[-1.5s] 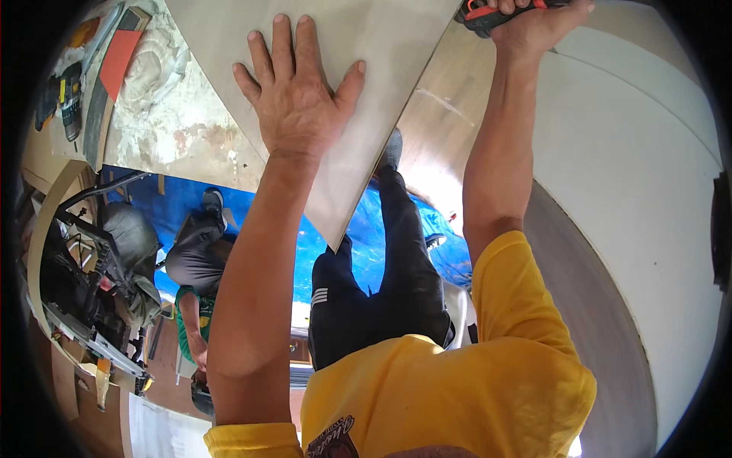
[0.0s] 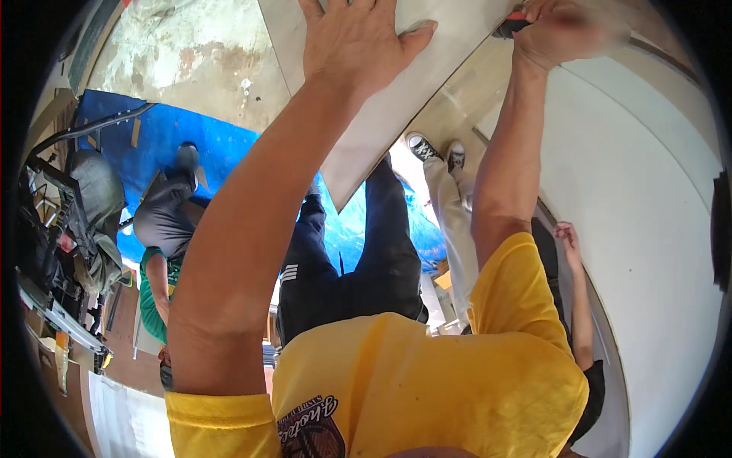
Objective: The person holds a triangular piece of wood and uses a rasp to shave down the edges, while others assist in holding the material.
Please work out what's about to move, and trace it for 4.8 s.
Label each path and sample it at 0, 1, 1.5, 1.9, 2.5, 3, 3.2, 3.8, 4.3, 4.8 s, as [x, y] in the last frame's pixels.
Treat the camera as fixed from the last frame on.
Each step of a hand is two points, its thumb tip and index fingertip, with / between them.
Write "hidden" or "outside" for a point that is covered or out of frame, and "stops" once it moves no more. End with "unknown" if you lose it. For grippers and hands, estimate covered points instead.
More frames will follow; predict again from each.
triangular wooden panel: [383, 17] [383, 17] [383, 17] [383, 17] [383, 17] [383, 17] [383, 17] [383, 17] outside [348, 2]
rasp with red and black handle: [612, 34] [563, 92] [525, 137] [492, 185] [436, 246] [417, 286] [420, 265] [624, 39] outside outside
left hand: [426, 22]/outside [436, 17]/outside [434, 13]/outside [437, 9]/outside unknown
right hand: [605, 43]/[556, 23] [566, 116]/[509, 72] [524, 151]/[467, 108] [477, 201]/[436, 145] [412, 247]/[387, 205] [381, 253]/[360, 233] [389, 247]/[368, 221] outside/[545, 0] outside outside

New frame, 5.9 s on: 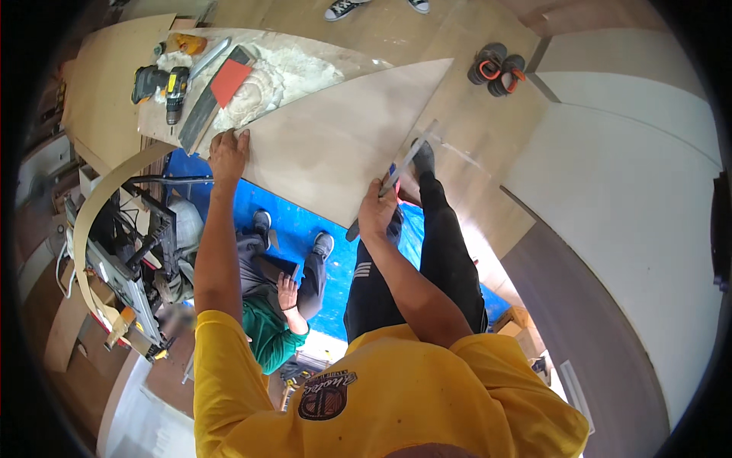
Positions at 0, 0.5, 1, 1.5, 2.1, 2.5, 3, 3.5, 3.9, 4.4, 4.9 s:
rasp with red and black handle: [395, 175] [440, 154] [474, 131] [451, 137] [448, 133] [443, 120] [437, 121] [441, 123] [424, 115] [422, 109] [419, 107]
left hand: [244, 132]/[232, 129] [267, 130]/[247, 119] [423, 84]/[410, 48] [391, 86]/[376, 57] [402, 67]/[388, 53] [391, 55]/[383, 60] [391, 54]/[382, 62] [398, 37]/[388, 44] [418, 42]/[394, 52] [401, 40]/[389, 55] [397, 40]/[387, 51]
right hand: [373, 179]/[377, 171] [430, 165]/[439, 154] [466, 151]/[474, 126] [452, 156]/[451, 126] [444, 149]/[444, 122] [443, 138]/[440, 115] [439, 134]/[435, 110] [441, 131]/[438, 106] [425, 133]/[425, 107] stops

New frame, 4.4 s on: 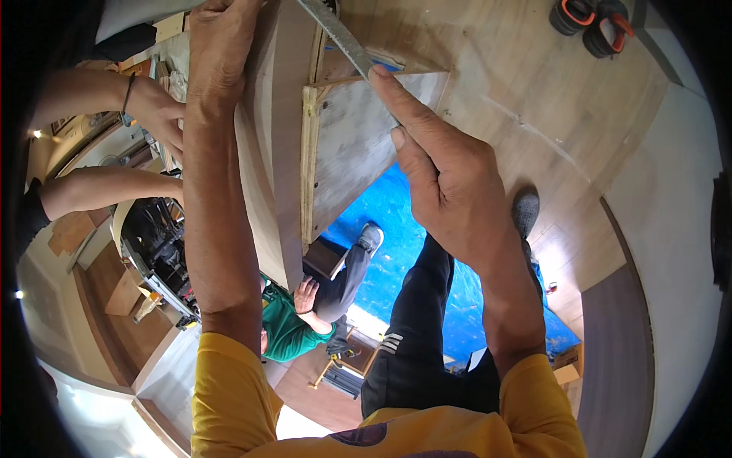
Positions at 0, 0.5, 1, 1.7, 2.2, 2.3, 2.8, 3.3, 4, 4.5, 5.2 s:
rasp with red and black handle: [372, 74] [354, 74] [331, 72] [335, 91] [323, 78] [323, 78] [296, 71] [318, 92] [316, 146] [311, 142] [290, 175]
left hand: outside outside outside outside outside outside outside outside [274, 50]/[250, 24] [268, 61]/[235, 32] [254, 101]/[219, 60]
right hand: [402, 138]/[383, 80] [383, 142]/[360, 81] [355, 144]/[337, 73] [360, 163]/[345, 98] [354, 138]/[336, 76] [356, 141]/[337, 78] [327, 120]/[304, 64] [332, 160]/[319, 95] [338, 197]/[321, 147] [330, 189]/[313, 141] [319, 223]/[299, 184]

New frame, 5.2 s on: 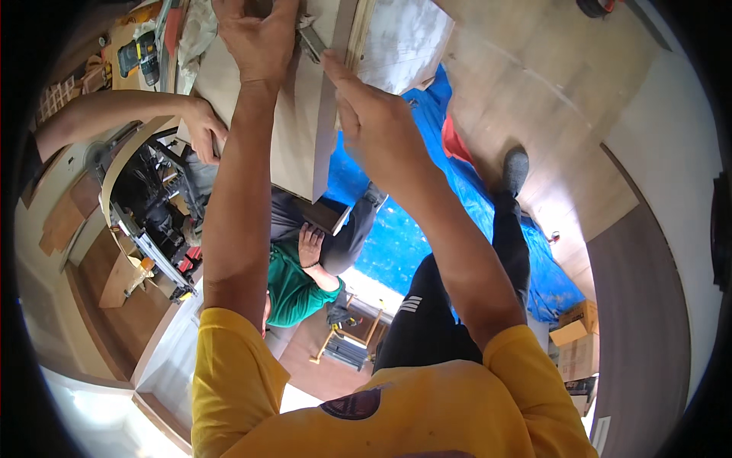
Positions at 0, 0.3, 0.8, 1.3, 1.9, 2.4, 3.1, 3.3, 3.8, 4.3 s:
rasp with red and black handle: [324, 57] [345, 78] [324, 91] [313, 99] [321, 128] [331, 160] [324, 170] [307, 167] [316, 176] [324, 185]
left hand: outside [303, 21]/outside [296, 27]/[269, 1] [292, 38]/[266, 5] [293, 71]/[268, 31] [298, 99]/[269, 62] [293, 120]/[274, 78] [284, 112]/[260, 74] [289, 122]/[269, 82] [297, 130]/[272, 89]
right hand: [350, 109]/[333, 65] [358, 124]/[348, 81] [343, 131]/[333, 90] [334, 144]/[324, 107] [341, 175]/[330, 140] [341, 200]/[333, 169] [339, 212]/[332, 183] [326, 204]/[316, 173] [334, 212]/[323, 185] [336, 222]/[329, 193]

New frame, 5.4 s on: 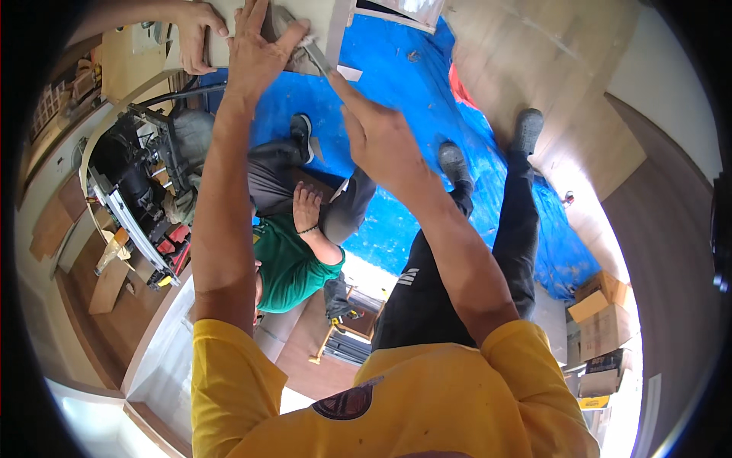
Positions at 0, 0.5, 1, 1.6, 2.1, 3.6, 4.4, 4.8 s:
rasp with red and black handle: [326, 69] [333, 75] [373, 96] [518, 193] [527, 155] [386, 77] [371, 78] [366, 37]
curled edge shaving: [305, 41] [305, 41] [305, 41] [333, 61] [375, 123] [406, 128] stops
left hand: [299, 27]/outside [304, 29]/outside [298, 24]/outside [341, 74]/[332, 60] [373, 157]/[371, 152] [260, 12]/outside outside outside
right hand: [349, 113]/[337, 78] [349, 124]/[339, 82] [395, 131]/[400, 91] [510, 213]/[513, 205] [518, 176]/[521, 163] [409, 96]/[404, 75] [387, 99]/[391, 79] [383, 72]/[386, 50]

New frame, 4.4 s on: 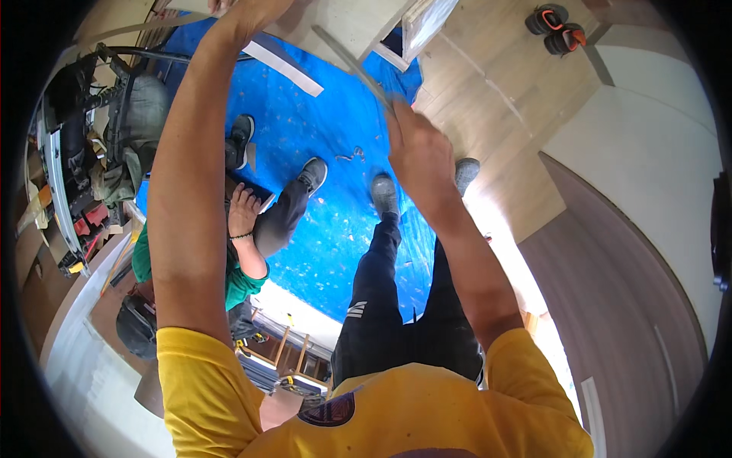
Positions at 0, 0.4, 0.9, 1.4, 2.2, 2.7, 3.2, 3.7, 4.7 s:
triangular wooden panel: [320, 11] [320, 11] [320, 11] [320, 11] [320, 11] [320, 11] outside outside outside
rasp with red and black handle: [377, 92] [385, 55] [482, 72] [372, 97] [385, 95] [432, 30] outside outside hidden
left hand: outside outside [386, 85]/[357, 32] outside outside outside [266, 30]/[275, 40] [272, 23]/[289, 46] outside
right hand: [387, 114]/[394, 98] [388, 90]/[396, 72] [470, 88]/[469, 79] [392, 114]/[393, 97] [410, 86]/[415, 89] [442, 45]/[445, 49] outside outside outside

